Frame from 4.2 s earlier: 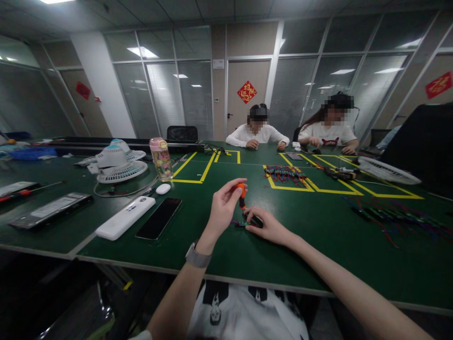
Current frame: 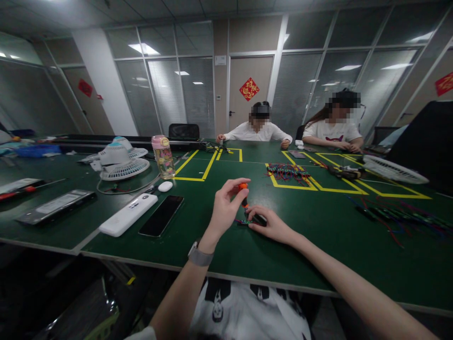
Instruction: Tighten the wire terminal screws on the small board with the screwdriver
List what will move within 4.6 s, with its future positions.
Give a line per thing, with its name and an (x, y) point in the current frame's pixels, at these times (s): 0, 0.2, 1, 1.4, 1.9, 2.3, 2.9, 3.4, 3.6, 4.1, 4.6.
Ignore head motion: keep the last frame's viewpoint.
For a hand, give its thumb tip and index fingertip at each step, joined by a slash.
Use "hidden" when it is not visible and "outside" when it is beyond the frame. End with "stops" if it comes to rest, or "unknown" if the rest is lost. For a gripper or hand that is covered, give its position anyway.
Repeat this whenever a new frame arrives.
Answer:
left hand: (246, 189)/(249, 181) (239, 186)/(244, 178) (245, 189)/(247, 185) (245, 188)/(248, 183) (246, 188)/(247, 182) (246, 188)/(248, 180) (250, 190)/(250, 183) (267, 191)/(272, 187) (257, 187)/(256, 183) (254, 189)/(261, 176) (254, 183)/(254, 177)

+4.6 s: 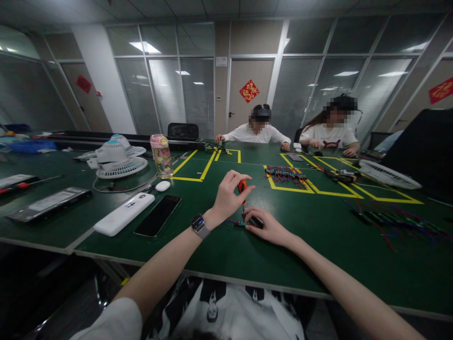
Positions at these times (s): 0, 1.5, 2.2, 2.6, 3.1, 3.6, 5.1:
left hand: (252, 185)/(252, 178) (244, 178)/(251, 171) (249, 182)/(253, 173) (247, 182)/(251, 173) (248, 181)/(253, 174) (247, 181)/(256, 174) (243, 178)/(248, 169)

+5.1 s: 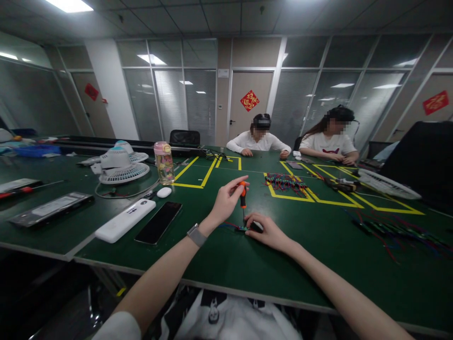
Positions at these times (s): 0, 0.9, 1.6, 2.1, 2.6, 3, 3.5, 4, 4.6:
left hand: (244, 186)/(249, 177) (249, 191)/(254, 182) (246, 188)/(253, 181) (246, 187)/(252, 180) (251, 190)/(255, 182) (250, 189)/(255, 182) (249, 189)/(256, 181) (248, 188)/(256, 182) (251, 190)/(256, 185)

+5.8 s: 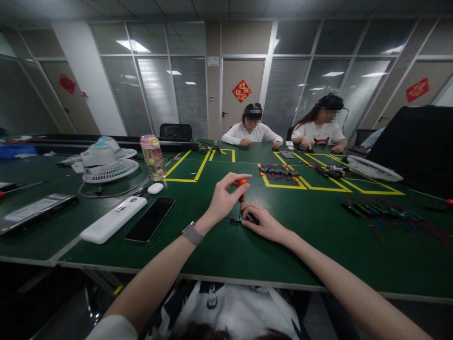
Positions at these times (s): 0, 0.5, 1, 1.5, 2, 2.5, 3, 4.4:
left hand: (248, 184)/(252, 176) (246, 183)/(251, 175) (243, 180)/(251, 173) stops

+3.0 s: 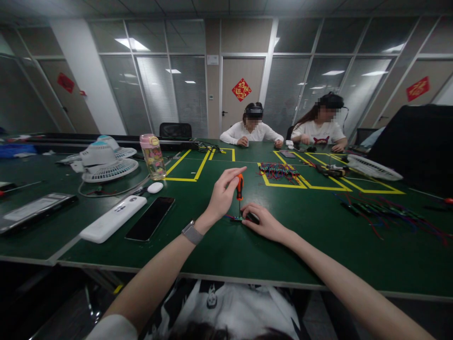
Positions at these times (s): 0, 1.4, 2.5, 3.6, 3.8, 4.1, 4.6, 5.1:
right hand: (243, 221)/(244, 221) (243, 221)/(244, 221) (242, 223)/(239, 213) (242, 222)/(241, 219) stops

